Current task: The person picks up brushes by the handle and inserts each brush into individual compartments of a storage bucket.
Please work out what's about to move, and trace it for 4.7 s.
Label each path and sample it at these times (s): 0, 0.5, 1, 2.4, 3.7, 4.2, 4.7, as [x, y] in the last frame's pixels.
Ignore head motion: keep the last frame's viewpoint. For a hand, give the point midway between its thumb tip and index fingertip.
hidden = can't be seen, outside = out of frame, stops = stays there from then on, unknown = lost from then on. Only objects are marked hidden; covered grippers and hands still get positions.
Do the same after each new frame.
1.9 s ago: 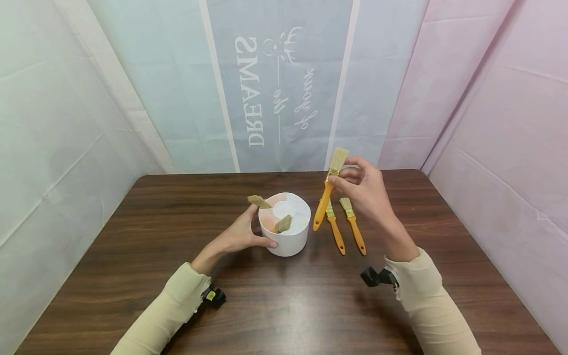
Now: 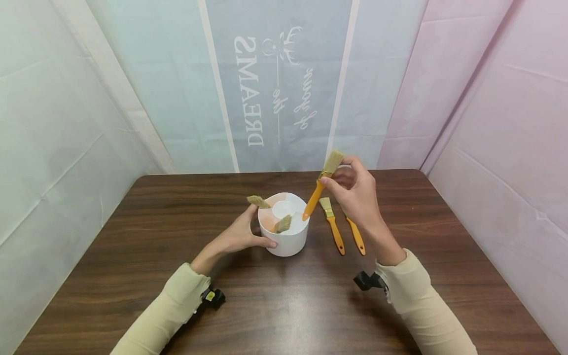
orange-handled paintbrush: [320, 185] [318, 188] [318, 190] [317, 195] [315, 197] stops

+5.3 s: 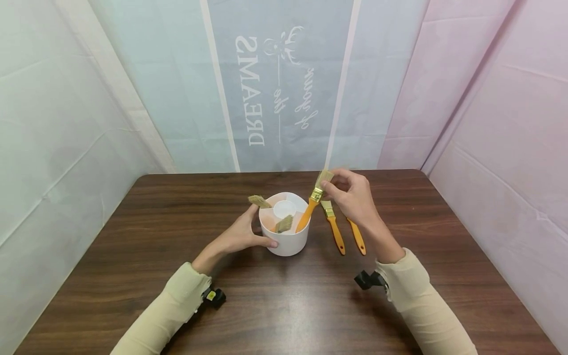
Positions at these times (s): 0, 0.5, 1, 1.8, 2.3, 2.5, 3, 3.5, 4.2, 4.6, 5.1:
orange-handled paintbrush: [314, 201] [314, 202] [311, 205] [310, 209] [309, 210] [309, 211] [308, 212] stops
right hand: [326, 181] [324, 182] [322, 185] [320, 192] [318, 195] [317, 196] [317, 197] [316, 198] [315, 200] stops

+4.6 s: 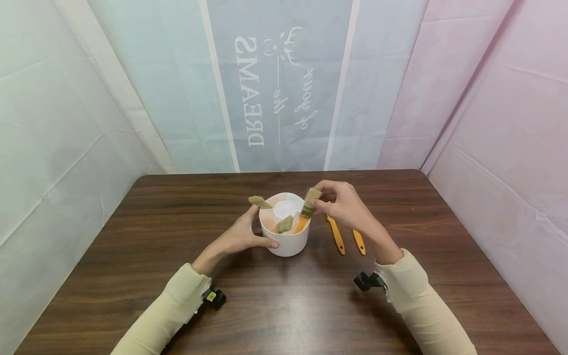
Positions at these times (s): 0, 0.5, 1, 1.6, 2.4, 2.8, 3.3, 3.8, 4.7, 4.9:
orange-handled paintbrush: [305, 216] [305, 216] [305, 218] [304, 218] [304, 218] [304, 218] [302, 221] [300, 222] [292, 228] [289, 229]
left hand: [279, 224] [279, 224] [279, 224] [279, 224] [279, 224] [278, 224] [274, 222] [271, 221] [266, 221] [266, 221]
right hand: [313, 202] [313, 204] [313, 206] [313, 207] [322, 191] [340, 189] [350, 193] [355, 198] [356, 211] [356, 212]

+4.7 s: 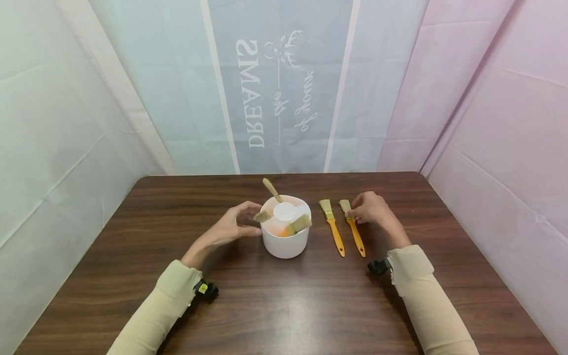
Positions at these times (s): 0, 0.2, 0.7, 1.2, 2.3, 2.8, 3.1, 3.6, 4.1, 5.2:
orange-handled paintbrush: [292, 229] [289, 230] [284, 229] [278, 228] stops
orange-handled paintbrush: [352, 225] [352, 225] [352, 223] [353, 225] [348, 213] [341, 208] [337, 205] [333, 200] [332, 197] [329, 196]
right hand: [355, 212] [356, 213] [355, 215] [354, 214] [348, 200] [343, 195] [340, 192] [338, 185] [339, 180] [340, 175]

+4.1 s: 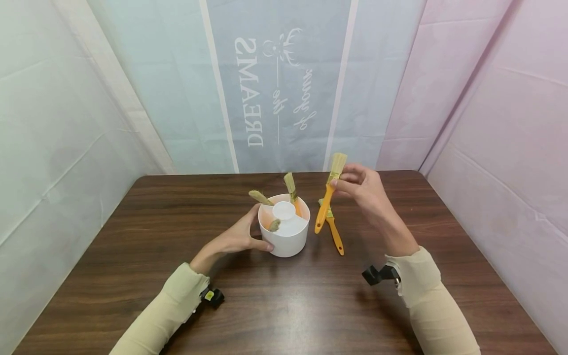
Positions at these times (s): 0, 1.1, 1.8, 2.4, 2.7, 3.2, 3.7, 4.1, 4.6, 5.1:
orange-handled paintbrush: [329, 192] [326, 185] [322, 189] [322, 184] [321, 184] [318, 189] stops
right hand: [338, 178] [339, 173] [333, 177] [332, 175] [330, 175] [327, 179] [324, 187] [328, 183] [326, 179] [328, 176]

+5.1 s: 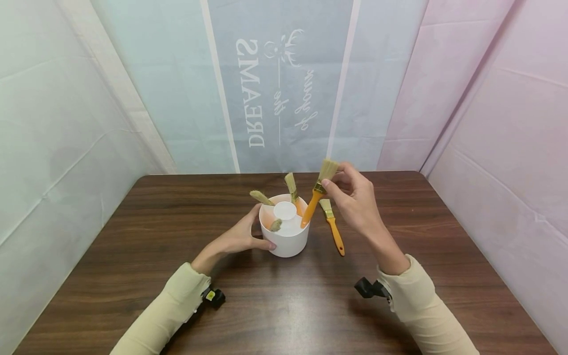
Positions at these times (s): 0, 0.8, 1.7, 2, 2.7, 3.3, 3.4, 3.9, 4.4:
orange-handled paintbrush: [318, 193] [317, 197] [316, 199] [316, 199] [315, 200] stops
right hand: [328, 177] [329, 182] [327, 186] [328, 186] [328, 188] [327, 190] stops

